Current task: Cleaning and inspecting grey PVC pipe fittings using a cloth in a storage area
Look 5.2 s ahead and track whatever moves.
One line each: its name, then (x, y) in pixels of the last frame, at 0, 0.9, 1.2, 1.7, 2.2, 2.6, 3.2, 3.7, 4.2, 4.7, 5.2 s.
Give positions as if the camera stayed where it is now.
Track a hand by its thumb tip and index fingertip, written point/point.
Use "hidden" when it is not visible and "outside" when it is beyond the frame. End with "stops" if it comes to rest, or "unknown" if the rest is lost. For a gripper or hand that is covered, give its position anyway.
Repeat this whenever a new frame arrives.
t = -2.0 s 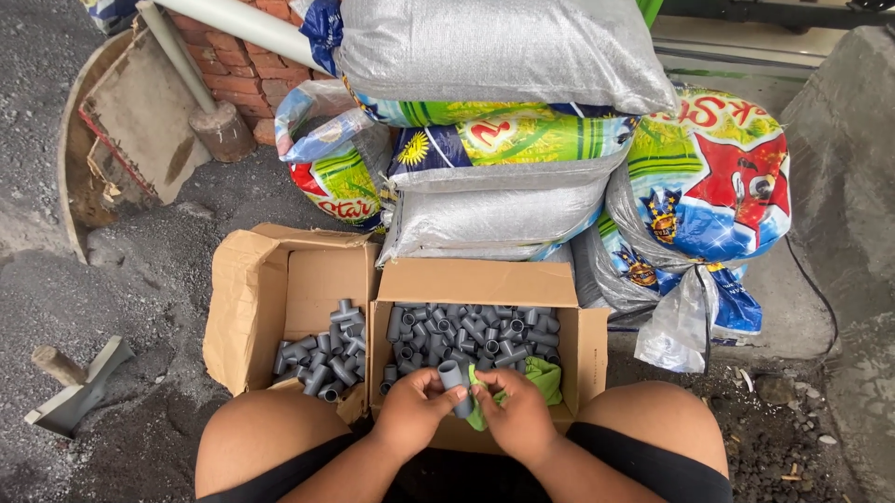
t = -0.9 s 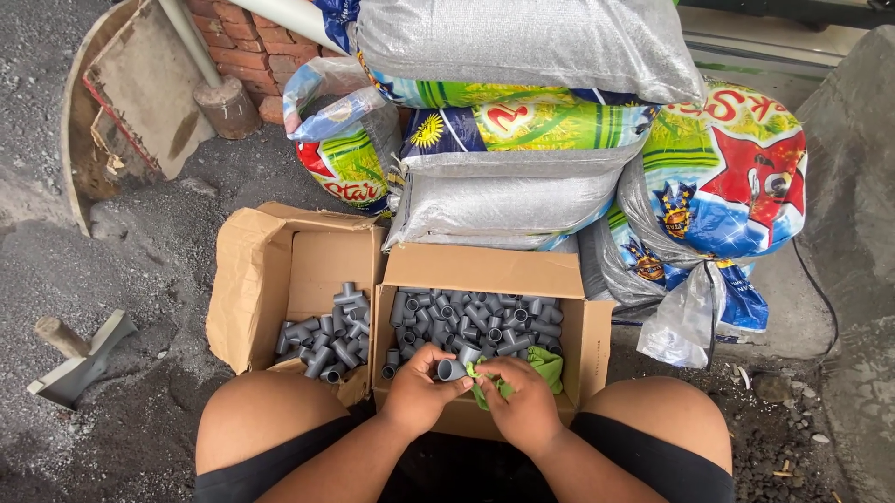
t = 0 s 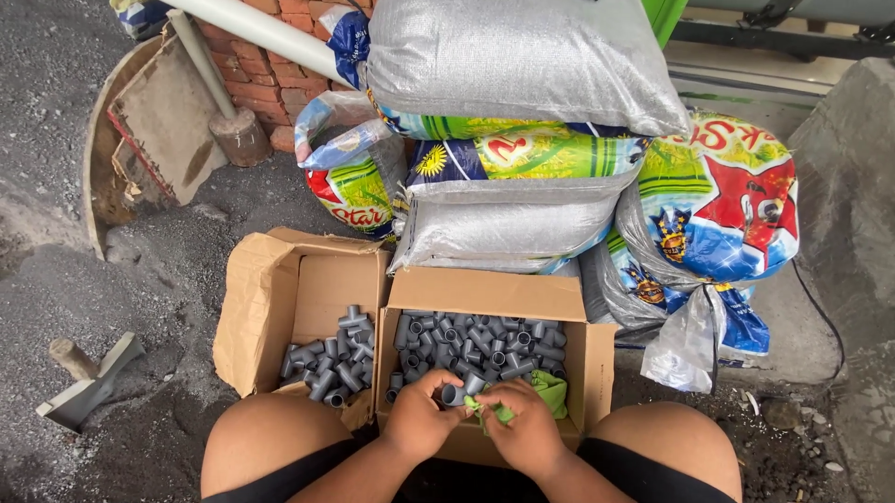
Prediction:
grey PVC tee fitting: (460, 391) (461, 391) (457, 386) (466, 368) (470, 374) (471, 383) (475, 388) (440, 375) (357, 381) hidden hidden
green cloth: (538, 395) (534, 398) (535, 393) (536, 389) (512, 390) (525, 390) (525, 391) (489, 398) (507, 397) (565, 375) (558, 376)
left hand: (470, 410)/(462, 389) (469, 407)/(462, 385) (461, 410)/(454, 392) (459, 380)/(451, 373) (465, 391)/(451, 383) (452, 385)/(463, 395) (456, 390)/(469, 410) (435, 388)/(424, 382) (362, 386)/(351, 382) (403, 395)/(394, 372) (447, 399)/(443, 380)
right hand: (482, 408)/(475, 400) (490, 406)/(483, 396) (476, 405)/(466, 390) (479, 389)/(476, 375) (499, 381)/(485, 368) (491, 381)/(484, 367) (497, 388)/(495, 375) (516, 371)/(515, 365) (541, 352)/(544, 351) (633, 328)/(639, 328) (600, 340)/(598, 332)

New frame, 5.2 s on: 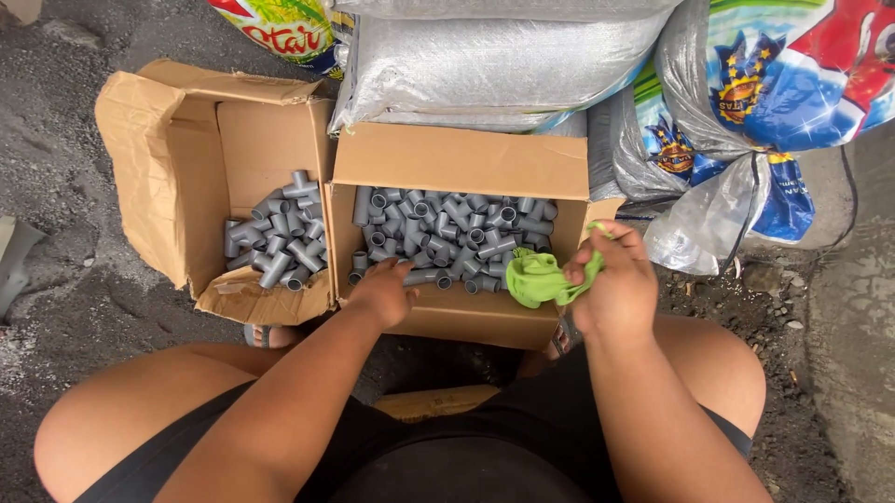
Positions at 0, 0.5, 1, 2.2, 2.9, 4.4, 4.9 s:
green cloth: (543, 277) (511, 267) (504, 251) (564, 322) (532, 317) (523, 320) (522, 317)
grey PVC tee fitting: hidden hidden hidden (443, 328) (440, 331) (446, 335) (427, 318)
left hand: (413, 285)/(409, 262) (426, 251)/(420, 220) (424, 244)/(420, 235) (452, 315)/(443, 297) (432, 313)/(447, 304) (430, 318)/(453, 317) (415, 303)/(433, 298)
right hand: (603, 235)/(603, 225) (523, 233)/(522, 228) (503, 212)/(504, 216) (481, 323)/(475, 312) (458, 334)/(455, 321) (450, 358)/(440, 346) (450, 334)/(450, 307)

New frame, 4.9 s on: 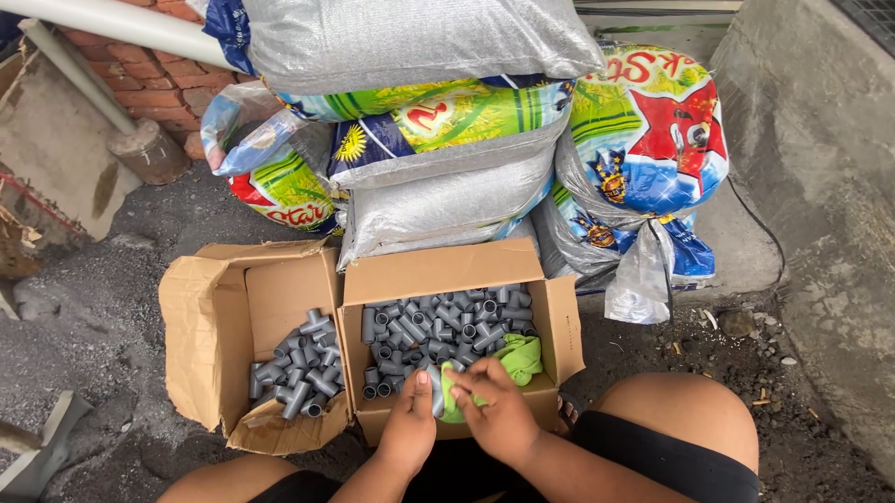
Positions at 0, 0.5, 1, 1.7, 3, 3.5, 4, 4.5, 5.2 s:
green cloth: (506, 365) (498, 368) (501, 374) (510, 361) (512, 362) (513, 362) (523, 364) (530, 363) (513, 374)
grey PVC tee fitting: (434, 390) (444, 389) (444, 390) (468, 403) (462, 417) (446, 397) (449, 416) (464, 399) (463, 383)
left hand: (421, 374)/(437, 375) (435, 374)/(450, 382) (454, 392)/(451, 378) (472, 420)/(462, 385) (444, 399)/(441, 427) (450, 407)/(440, 393) (457, 429)/(453, 406) (468, 415)/(455, 394) (459, 409)/(444, 387)
right hand: (453, 393)/(448, 368) (459, 403)/(452, 373) (468, 431)/(455, 370) (479, 415)/(482, 406) (480, 413)/(468, 391) (466, 412)/(466, 378) (442, 452)/(436, 389) (463, 415)/(462, 360) (461, 404)/(470, 352)

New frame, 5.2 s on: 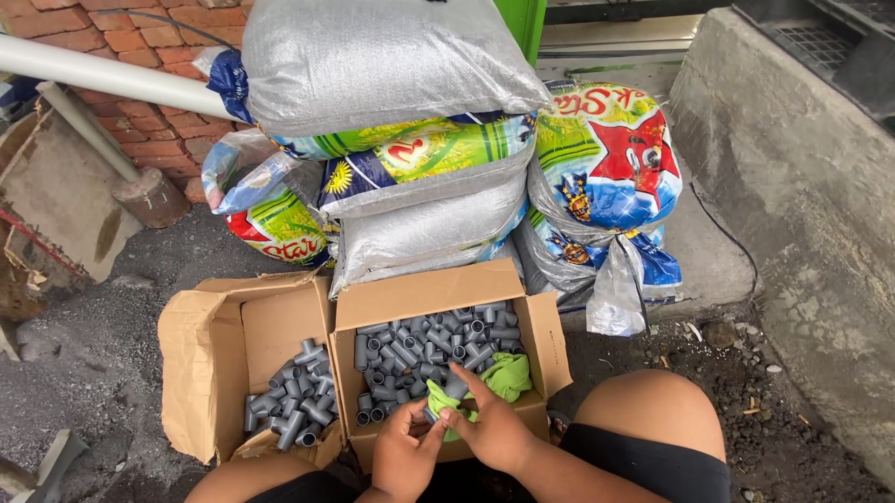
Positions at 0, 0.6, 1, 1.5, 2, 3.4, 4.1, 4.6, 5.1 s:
grey PVC tee fitting: (447, 395) (429, 407) (433, 408) (442, 412) (444, 412) (433, 408) (426, 410) (425, 403) (426, 413)
left hand: (444, 421)/(430, 401) (440, 420)/(423, 402) (446, 423)/(428, 403) (444, 433)/(438, 418) (457, 434)/(438, 417) (457, 435)/(421, 386) (425, 404)/(421, 430) (420, 403)/(430, 420) (427, 402)/(441, 421)
right hand: (444, 412)/(452, 363) (450, 396)/(457, 397) (455, 397)/(453, 381) (441, 422)/(429, 404) (452, 391)/(456, 402) (447, 410)/(435, 400) (442, 408)/(435, 382) (445, 401)/(450, 365) (436, 419)/(421, 394)

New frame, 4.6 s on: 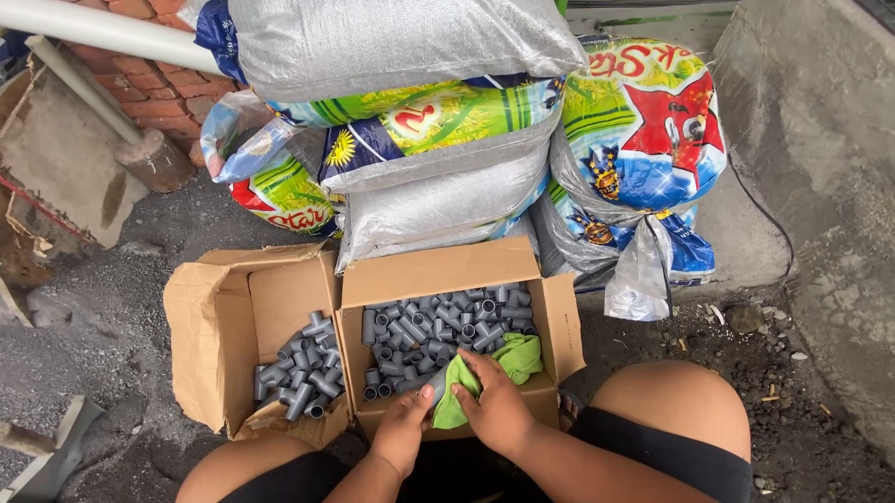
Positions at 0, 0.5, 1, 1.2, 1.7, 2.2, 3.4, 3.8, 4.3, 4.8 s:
green cloth: (489, 372) (499, 368) (494, 367) (501, 366) (490, 375) (501, 369) (499, 364) stops
left hand: (430, 387)/(440, 404) (436, 388)/(451, 406) (437, 387)/(456, 394) (446, 395)/(460, 392) (452, 405)/(447, 393) (446, 397)/(452, 383) (439, 390)/(453, 389) (440, 396)/(455, 397) (439, 394)/(454, 392) (447, 398)/(444, 380)
right hand: (456, 388)/(461, 350) (445, 406)/(430, 380) (451, 387)/(442, 365) (450, 395)/(438, 379) (452, 385)/(463, 341) (452, 402)/(441, 381) (456, 385)/(452, 371) (455, 388)/(455, 373) (454, 394)/(455, 377) (460, 380)/(460, 366)

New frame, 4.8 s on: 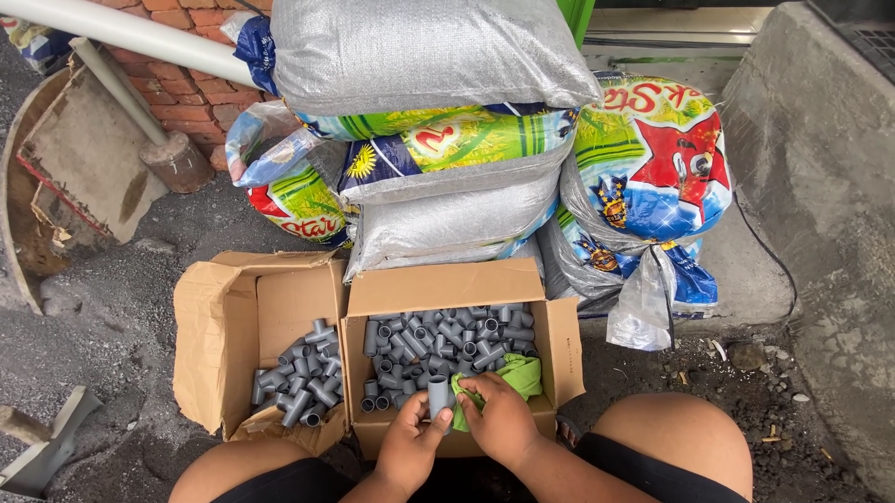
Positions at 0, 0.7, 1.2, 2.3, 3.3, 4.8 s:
grey PVC tee fitting: (439, 397) (436, 399) (438, 402) (444, 409) (439, 423) (439, 405)
left hand: (447, 413)/(444, 395) (448, 415)/(444, 397) (451, 420)/(440, 395) (455, 427)/(442, 383) (452, 434)/(442, 407) (445, 418)/(436, 386)
right hand: (461, 396)/(462, 383) (459, 400)/(460, 386) (458, 411)/(458, 396) (457, 410)/(452, 400) (457, 412)/(449, 403) (461, 400)/(459, 392)

